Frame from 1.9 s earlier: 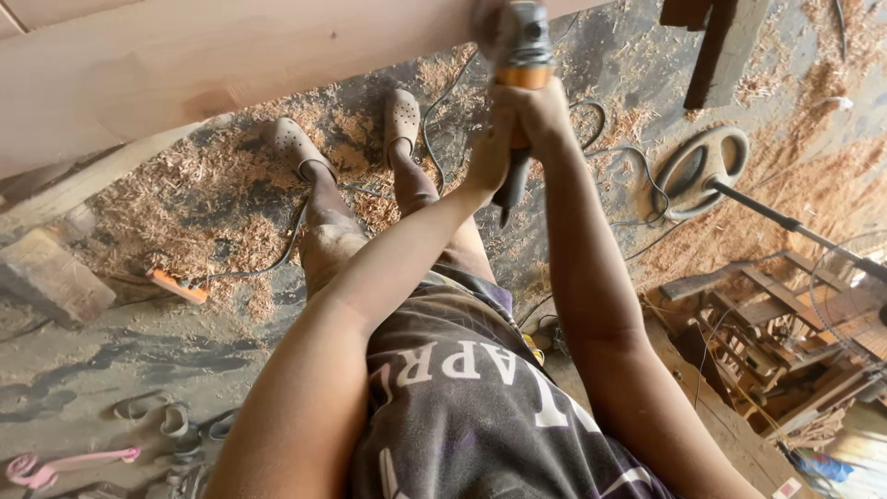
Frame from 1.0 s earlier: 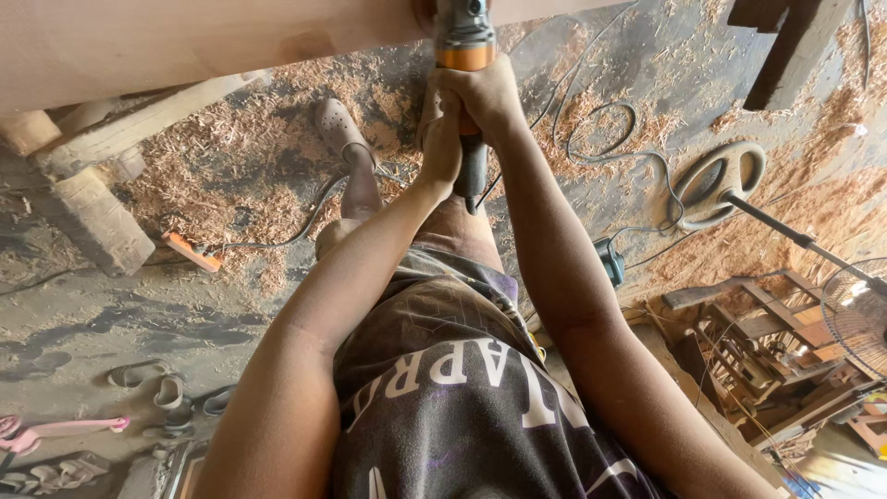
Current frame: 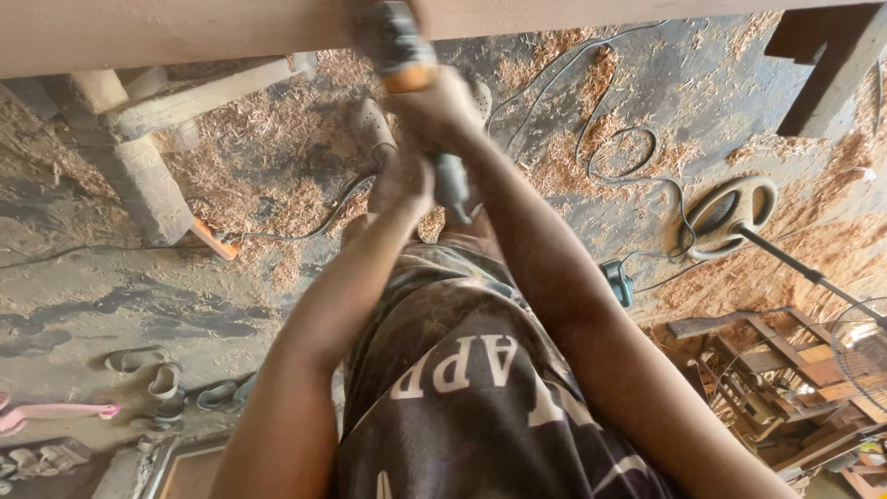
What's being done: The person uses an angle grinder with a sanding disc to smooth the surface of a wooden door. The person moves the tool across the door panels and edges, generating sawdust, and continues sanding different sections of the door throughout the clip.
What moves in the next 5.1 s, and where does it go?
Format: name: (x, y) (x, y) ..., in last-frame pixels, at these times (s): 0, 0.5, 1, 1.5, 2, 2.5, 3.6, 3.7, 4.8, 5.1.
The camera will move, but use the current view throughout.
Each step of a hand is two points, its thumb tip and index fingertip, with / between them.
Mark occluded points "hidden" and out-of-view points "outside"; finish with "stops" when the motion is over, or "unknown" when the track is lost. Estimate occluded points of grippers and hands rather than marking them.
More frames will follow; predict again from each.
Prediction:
orange and grey corded angle grinder: (409, 80) (409, 73) (316, 80) (593, 49) (705, 49) (536, 53) (118, 75) (145, 73) (304, 130) (160, 183)
left hand: (410, 107)/(451, 126) (387, 101)/(433, 129) (334, 118)/(387, 131) (574, 87)/(595, 123) (677, 77)/(673, 123) (513, 88)/(535, 86) (146, 124)/(200, 108) (181, 124)/(221, 111) (323, 224)/(341, 176) (217, 268)/(248, 217)
right hand: (395, 107)/(405, 97) (381, 98)/(396, 89) (310, 110)/(332, 86) (572, 72)/(579, 63) (688, 55)/(694, 46) (515, 74)/(521, 66) (86, 111)/(126, 96) (109, 108)/(148, 94) (697, 334)/(703, 306) (643, 412)/(637, 408)

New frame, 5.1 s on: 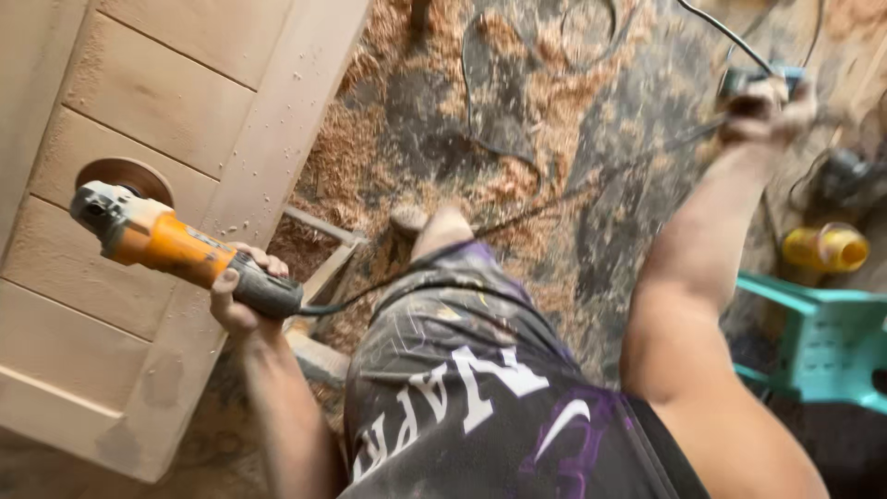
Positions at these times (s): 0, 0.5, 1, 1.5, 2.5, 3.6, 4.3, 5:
orange and grey corded angle grinder: (169, 244) (238, 297) (233, 297) (255, 227) (187, 352) (244, 231) (238, 208) (170, 355)
left hand: (236, 276)/(246, 252) (286, 326)/(291, 307) (281, 316)/(273, 302) (311, 246)/(307, 242) (202, 370)/(227, 356) (258, 246)/(297, 242) (255, 221)/(299, 225) (186, 369)/(215, 350)
right hand: (825, 93)/(807, 100) (774, 252)/(756, 268) (405, 205)/(409, 193) (236, 253)/(241, 245) (185, 376)/(190, 365) (237, 254)/(240, 245) (223, 232)/(226, 224) (171, 378)/(174, 368)

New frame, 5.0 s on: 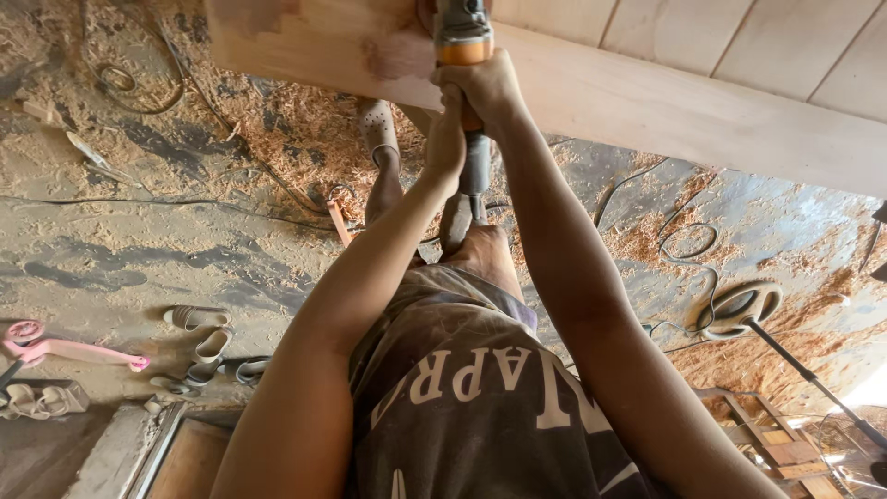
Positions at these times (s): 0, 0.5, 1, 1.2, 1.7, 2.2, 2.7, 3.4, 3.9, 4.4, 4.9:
orange and grey corded angle grinder: (464, 57) (306, 69) (497, 101) (409, 77) (579, 120) (744, 152) (722, 156) (656, 163) (513, 127) (607, 146) (600, 112)
left hand: (447, 89)/(480, 119) (340, 106)/(381, 113) (474, 128)/(493, 164) (405, 117)/(430, 126) (549, 144)/(559, 170) (723, 166)/(697, 204) (702, 172)/(697, 204) (628, 183)/(623, 211) (504, 160)/(511, 175) (589, 172)/(592, 192) (579, 137)/(586, 172)
right hand: (439, 79)/(447, 73) (309, 103)/(327, 88) (466, 113)/(473, 101) (395, 109)/(405, 100) (565, 136)/(571, 128) (728, 156)/(727, 149) (709, 167)/(709, 159) (642, 177)/(646, 163) (497, 150)/(505, 138) (589, 160)/(601, 146) (576, 125)/(582, 118)

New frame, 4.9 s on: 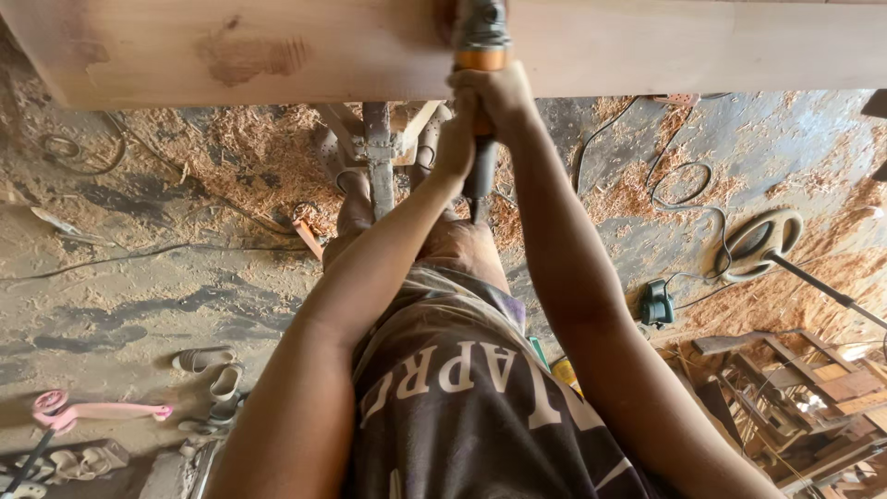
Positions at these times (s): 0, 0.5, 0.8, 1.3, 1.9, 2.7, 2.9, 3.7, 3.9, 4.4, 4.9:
orange and grey corded angle grinder: (481, 64) (364, 109) (534, 131) (518, 130) (330, 131) (413, 126) (329, 123) (207, 113) (310, 114) (292, 99) (117, 89)
left hand: (466, 96)/(492, 133) (366, 144)/(381, 139) (520, 159)/(534, 189) (502, 155)/(517, 181) (346, 159)/(387, 168) (400, 157)/(434, 173) (318, 151)/(364, 162) (211, 154)/(269, 165) (306, 146)/(349, 172) (282, 130)/(327, 154) (123, 130)/(177, 125)
right hand: (455, 84)/(463, 75) (364, 141)/(378, 120) (513, 147)/(517, 135) (497, 144)/(501, 131) (317, 162)/(332, 146) (389, 149)/(397, 136) (306, 147)/(313, 134) (172, 144)/(192, 129) (273, 136)/(285, 122) (256, 116)/(271, 101) (76, 121)/(100, 109)

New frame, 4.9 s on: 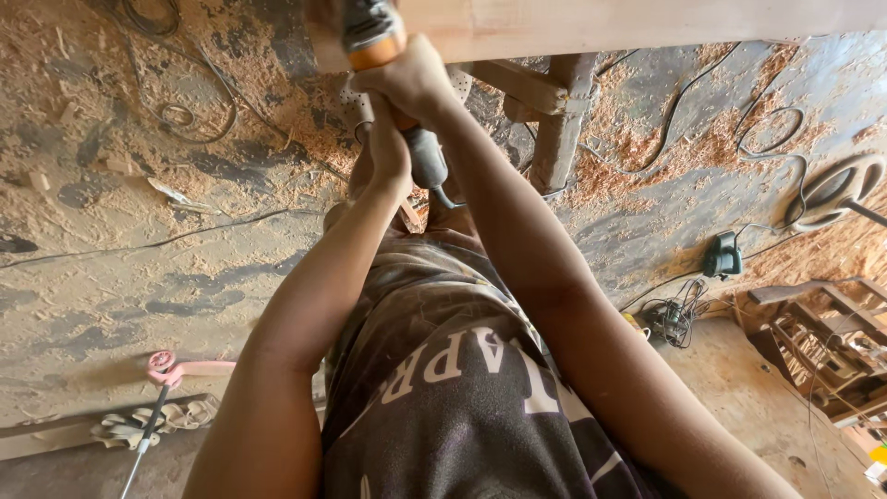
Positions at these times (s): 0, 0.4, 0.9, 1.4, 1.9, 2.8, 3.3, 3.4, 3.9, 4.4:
orange and grey corded angle grinder: (377, 55) (485, 99) (464, 82) (377, 109) (408, 120) (371, 85) (399, 89) (419, 90) (412, 76) (575, 26)
left hand: (370, 98)/(398, 90) (473, 131)/(492, 132) (442, 115)/(461, 111) (365, 143)/(391, 133) (410, 145)/(431, 141) (365, 123)/(394, 117) (390, 117)/(427, 124) (403, 116)/(433, 126) (401, 105)/(437, 116) (550, 59)/(553, 101)
right hand: (362, 90)/(373, 77) (463, 120)/(469, 105) (437, 103)/(445, 93) (361, 139)/(371, 125) (389, 145)/(399, 131) (359, 120)/(371, 108) (377, 113)/(384, 103) (385, 112)/(393, 101) (387, 98)/(398, 80) (546, 43)/(547, 34)

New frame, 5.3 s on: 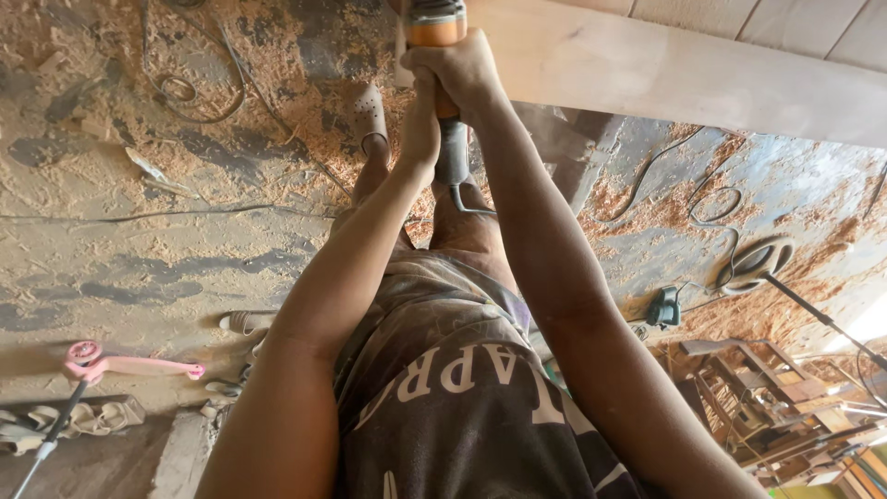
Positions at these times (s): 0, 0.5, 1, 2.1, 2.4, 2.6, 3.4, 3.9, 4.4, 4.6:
orange and grey corded angle grinder: (437, 39) (427, 45) (427, 75) (548, 90) (438, 80) (541, 88) (498, 64) (448, 114) (493, 118) (589, 122)
left hand: (421, 74)/(458, 97) (414, 84)/(457, 115) (415, 109)/(455, 132) (513, 109)/(524, 144) (455, 105)/(482, 134) (529, 118)/(543, 153) (473, 96)/(498, 129) (433, 140)/(461, 149) (470, 143)/(489, 154) (563, 143)/(556, 174)
right hand: (415, 62)/(423, 55) (407, 73)/(411, 64) (410, 104)/(419, 95) (527, 94)/(532, 85) (430, 105)/(443, 94) (524, 100)/(529, 91) (471, 80)/(477, 74) (428, 135)/(434, 121) (472, 137)/(480, 125) (576, 131)/(576, 128)

